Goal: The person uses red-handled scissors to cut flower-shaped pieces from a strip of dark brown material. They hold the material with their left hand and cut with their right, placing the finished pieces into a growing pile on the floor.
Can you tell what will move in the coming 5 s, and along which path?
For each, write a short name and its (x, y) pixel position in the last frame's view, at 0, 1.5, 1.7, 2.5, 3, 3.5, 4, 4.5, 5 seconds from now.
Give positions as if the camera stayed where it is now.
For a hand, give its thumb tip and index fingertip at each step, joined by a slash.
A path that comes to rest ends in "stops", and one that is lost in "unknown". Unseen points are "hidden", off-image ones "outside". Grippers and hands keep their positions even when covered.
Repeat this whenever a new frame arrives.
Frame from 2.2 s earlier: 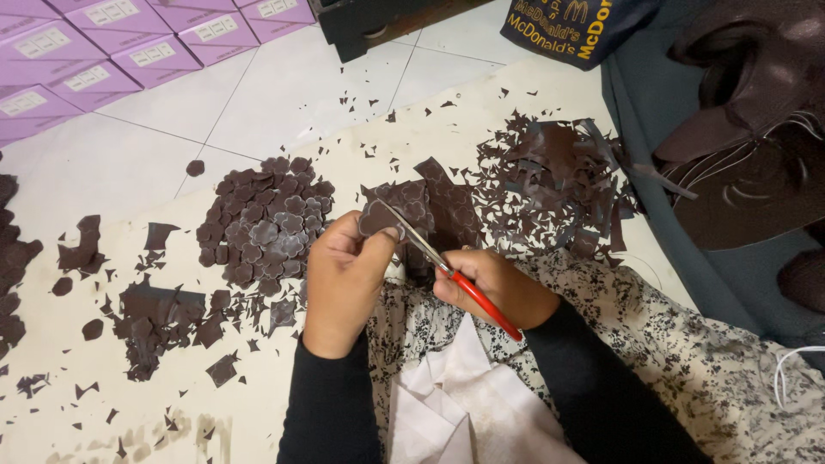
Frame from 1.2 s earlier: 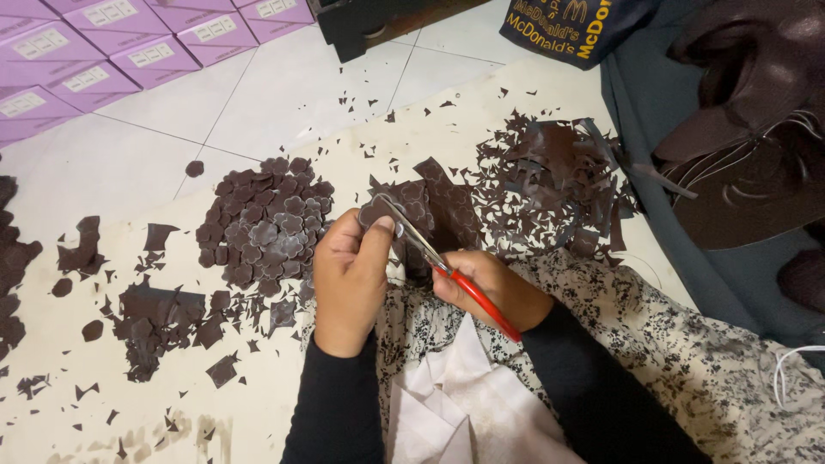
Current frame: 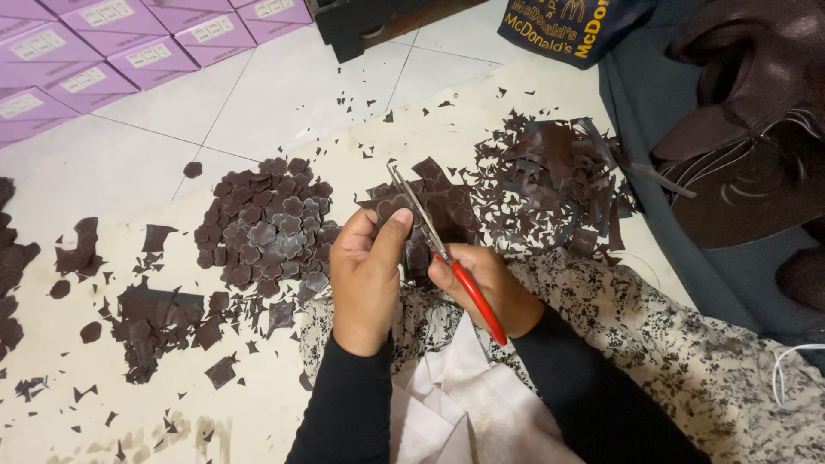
brown flower-shaped cutout: (393, 213) (394, 217) (391, 216) (379, 217) (386, 228) stops
left hand: (401, 217)/(410, 217) (401, 220)/(393, 220) (399, 218)/(387, 218) (387, 216)/(374, 220) (389, 219)/(374, 213) (392, 221)/(376, 210) (389, 221)/(370, 207) (389, 218)/(368, 209) (394, 222)/(387, 193)
right hand: (432, 269)/(446, 287) (439, 271)/(449, 284) (433, 281)/(448, 285) (437, 275)/(457, 293) (437, 273)/(454, 284) (432, 282)/(446, 292) (432, 288)/(450, 291) (433, 276)/(455, 291) (434, 273)/(449, 274)

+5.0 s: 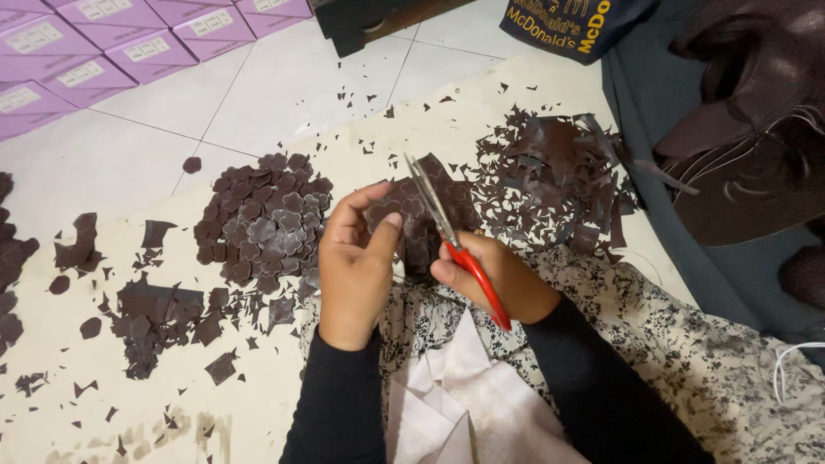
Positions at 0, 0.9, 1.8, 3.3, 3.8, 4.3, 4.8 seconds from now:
red-handled scissors: (456, 246) (449, 257) stops
left hand: (394, 217)/(386, 188) (385, 217)/(370, 183) (390, 217)/(365, 203) (394, 205)/(398, 203) (389, 212)/(394, 212) (391, 214)/(396, 216) (391, 212)/(394, 209)
right hand: (433, 270)/(449, 271) (433, 279)/(449, 283) (433, 274)/(458, 291) (437, 264)/(463, 282) (432, 282)/(449, 285) stops

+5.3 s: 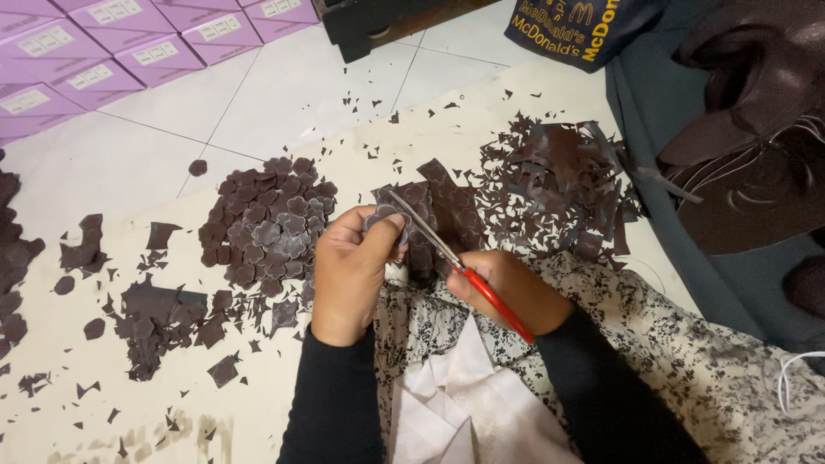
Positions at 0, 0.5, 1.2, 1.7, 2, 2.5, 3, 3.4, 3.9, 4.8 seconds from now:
red-handled scissors: (462, 267) (488, 262) (488, 247) (482, 268) (488, 253) (536, 237) (499, 247) (493, 251) (550, 198) (544, 205)
brown flower-shaped cutout: (387, 222) (414, 211) (441, 255) hidden hidden hidden hidden hidden hidden hidden
brown strip with flower outlines: hidden hidden (415, 224) (415, 224) (415, 224) (417, 220) (424, 216) (416, 213) (435, 222) (424, 216)
left hand: (396, 220)/(400, 219) (426, 210)/(429, 211) (453, 253)/(454, 249) (294, 238)/(246, 259) (404, 238)/(378, 231) (432, 229)/(385, 243) (439, 236)/(398, 208) (429, 231)/(399, 215) (452, 247)/(428, 233) (440, 239)/(434, 235)
right hand: (445, 286)/(468, 297) (473, 274)/(504, 290) (470, 261)/(494, 277) (481, 285)/(492, 286) (487, 270)/(505, 278) (526, 252)/(539, 258) (492, 258)/(508, 273) (479, 264)/(508, 266) (531, 190)/(544, 217) (529, 202)/(537, 222)

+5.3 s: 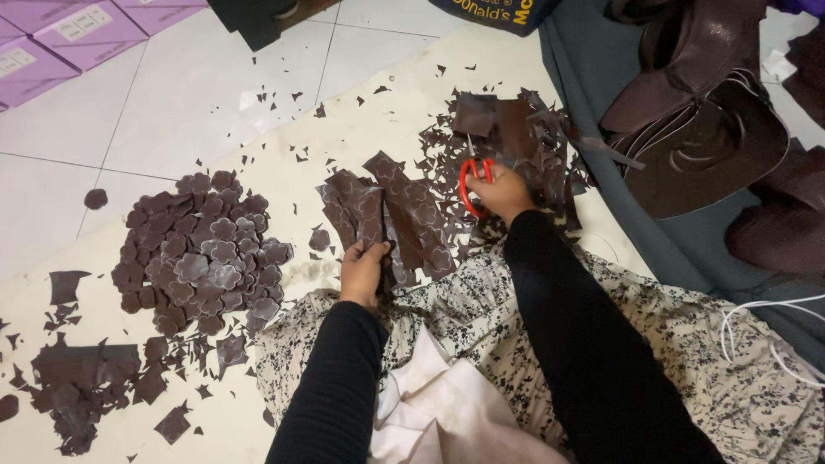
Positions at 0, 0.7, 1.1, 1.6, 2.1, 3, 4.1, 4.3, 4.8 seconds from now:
red-handled scissors: (473, 164) (504, 156) (459, 181) (482, 178) (436, 205) (401, 229) (440, 198) (439, 203) (449, 164)
brown strip with flower outlines: (365, 219) (377, 216) (370, 212) (365, 216) (375, 221) (364, 223) (389, 225) (359, 215) (334, 192)
plain brown offcut strip: (490, 119) (424, 126) stops
left hand: (389, 236)/(385, 233) (397, 230)/(382, 220) (383, 216)/(376, 199) (353, 217)/(353, 206) (336, 221)/(352, 223) (348, 225)/(357, 230) (379, 215)/(386, 222) (359, 210)/(369, 214) (345, 212)/(325, 190)
right hand: (459, 171)/(466, 176) (489, 149)/(485, 176) (450, 189)/(453, 205) (466, 197)/(472, 203) (427, 214)/(440, 210) (399, 237)/(406, 215) (430, 211)/(445, 197) (431, 219)/(446, 205) (425, 182)/(423, 180)

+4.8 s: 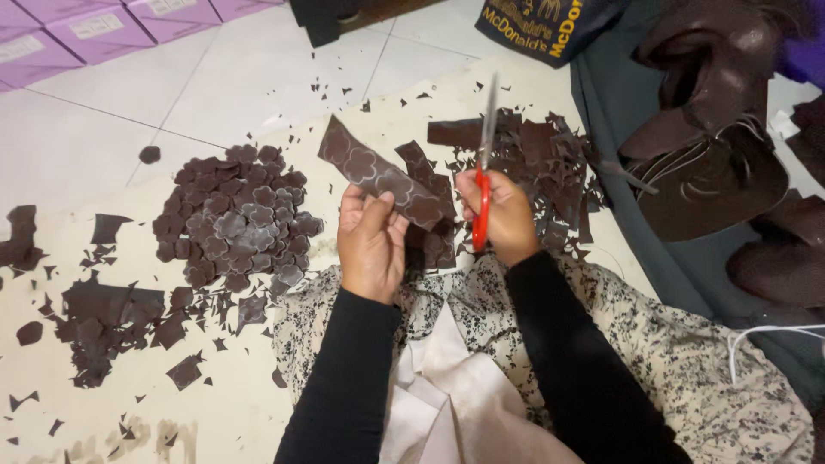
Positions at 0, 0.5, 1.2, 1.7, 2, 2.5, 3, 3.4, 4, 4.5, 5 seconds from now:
red-handled scissors: (483, 168) (491, 194) (445, 233) (435, 243) (431, 242) (427, 242) (425, 245) (422, 245) (425, 246) (430, 246) (433, 247)
brown strip with flower outlines: (380, 174) (358, 157) (326, 164) (316, 169) (322, 171) (323, 169) (326, 175) (325, 176) (322, 176) (311, 172) (314, 169)
left hand: (387, 194)/(372, 172) (423, 210)/(430, 181) (375, 189)/(360, 163) (367, 187)/(355, 170) (373, 191)/(360, 175) (375, 189)/(362, 178) (375, 191)/(363, 178) (372, 190)/(359, 176) (362, 189)/(352, 175) stops
right hand: (460, 180)/(457, 180) (440, 224)/(463, 204) (424, 263)/(424, 230) (414, 268)/(413, 253) (410, 257)/(411, 259) (405, 255)/(407, 257) (402, 259)/(406, 263) (399, 253)/(401, 263) (404, 254)/(416, 271) (409, 258)/(428, 271) (411, 260)/(429, 268)

